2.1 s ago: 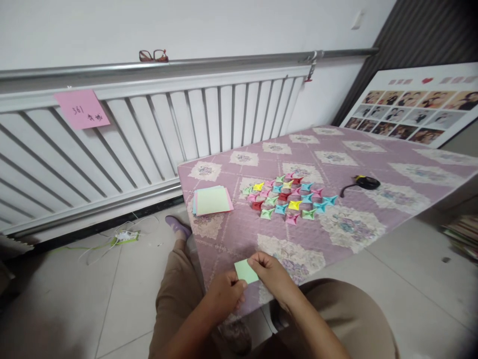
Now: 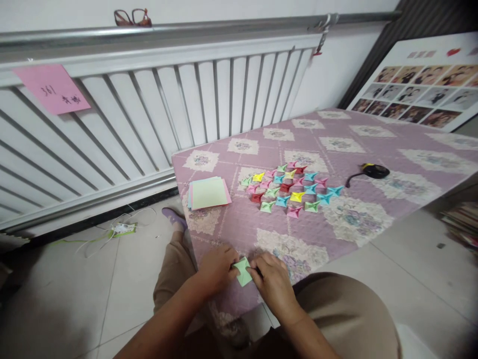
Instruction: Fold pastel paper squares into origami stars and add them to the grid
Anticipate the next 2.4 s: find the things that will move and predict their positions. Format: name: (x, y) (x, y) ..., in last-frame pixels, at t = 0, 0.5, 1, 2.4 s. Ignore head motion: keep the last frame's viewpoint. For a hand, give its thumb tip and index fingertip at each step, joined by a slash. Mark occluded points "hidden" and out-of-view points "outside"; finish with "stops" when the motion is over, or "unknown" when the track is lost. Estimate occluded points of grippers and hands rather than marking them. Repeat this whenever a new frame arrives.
right hand: (250, 267)/(252, 269) (250, 268)/(251, 269) (251, 270)/(252, 275) (253, 280)/(248, 277)

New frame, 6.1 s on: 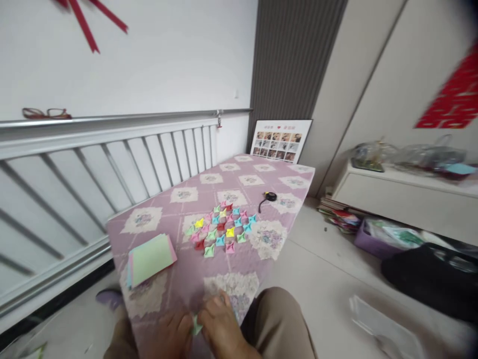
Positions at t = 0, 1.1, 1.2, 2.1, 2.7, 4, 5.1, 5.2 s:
light green folded paper: (196, 325) (196, 332) (196, 332) (196, 333) (197, 331) (201, 333) stops
right hand: (196, 321)/(199, 323) (204, 330)/(207, 336) (203, 329)/(207, 335) (202, 323)/(208, 333) (202, 324)/(208, 333) (208, 326)/(211, 335) stops

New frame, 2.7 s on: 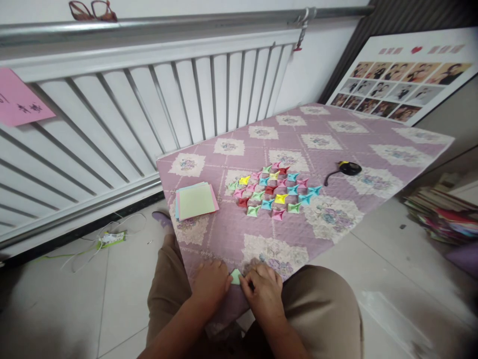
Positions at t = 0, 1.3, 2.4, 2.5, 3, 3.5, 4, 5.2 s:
left hand: (227, 274)/(225, 273) (234, 283)/(239, 277) (233, 281)/(239, 278) (234, 281)/(239, 278) (231, 278)/(238, 276) (222, 278)/(231, 254) (221, 278)/(230, 254) (225, 281)/(232, 272)
right hand: (243, 274)/(247, 284) (248, 279)/(251, 286) (247, 279)/(251, 286) (247, 278)/(250, 284) (235, 296)/(232, 283) (234, 301)/(235, 283) (248, 300)/(242, 285) (242, 282)/(242, 280)

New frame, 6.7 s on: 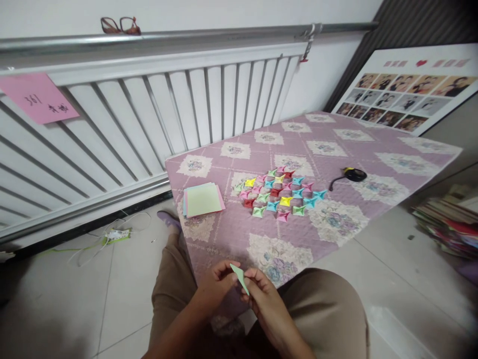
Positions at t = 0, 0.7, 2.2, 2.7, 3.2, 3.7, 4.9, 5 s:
light green folded paper: (240, 277) (237, 276) (239, 288) (243, 282) (242, 279) (241, 281) (239, 283) (239, 285)
left hand: (239, 276)/(239, 267) (239, 279)/(240, 272) (239, 285)/(249, 294) (245, 296)/(249, 285) (242, 288)/(244, 290) (241, 287)/(240, 287) (237, 285)/(236, 296) (237, 287)/(236, 298)
right hand: (242, 276)/(244, 279) (238, 282)/(242, 285) (247, 292)/(238, 290) (245, 292)/(240, 295) (244, 285)/(243, 297) (241, 276)/(242, 276) (243, 270)/(245, 284) (243, 270)/(247, 286)

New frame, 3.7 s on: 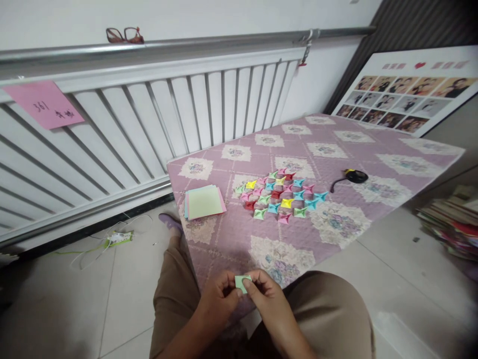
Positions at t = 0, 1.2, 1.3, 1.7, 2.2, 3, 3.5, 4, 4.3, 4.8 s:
light green folded paper: (242, 283) (241, 286) (240, 287) (240, 291) (236, 283) (233, 278) stops
left hand: (242, 290)/(241, 289) (238, 287)/(238, 298) (238, 289)/(238, 300) (236, 282)/(234, 291) (228, 277)/(231, 284) (227, 276)/(227, 275) stops
right hand: (242, 278)/(243, 278) (244, 272)/(246, 286) (244, 272)/(248, 288) (241, 274)/(247, 290) (241, 279)/(241, 285) (241, 275)/(236, 274) (241, 274)/(235, 273) (239, 274)/(235, 273) stops

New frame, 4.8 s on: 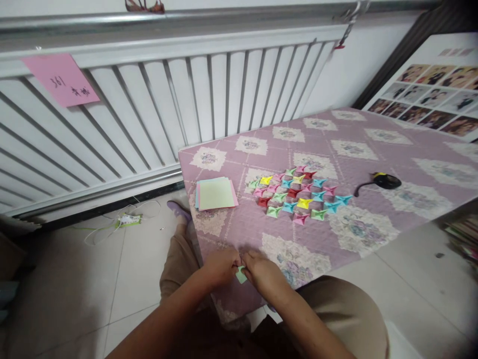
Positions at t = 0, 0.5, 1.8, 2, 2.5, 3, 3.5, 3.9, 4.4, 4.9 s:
left hand: (235, 268)/(238, 270) (235, 269)/(239, 272) (236, 275)/(233, 277) (235, 276)/(232, 278) (236, 283)/(240, 274) (235, 291)/(242, 274) (236, 292)/(242, 273) (233, 292)/(237, 272) (238, 273)/(234, 274) (238, 272)/(237, 267)
right hand: (246, 269)/(242, 266) (250, 272)/(246, 273) (246, 275)/(249, 282) (246, 276)/(248, 283) (248, 282)/(242, 275) (254, 289)/(246, 276) (248, 289)/(243, 276) (239, 296)/(240, 279) (248, 269)/(248, 270) (247, 273)/(247, 273)

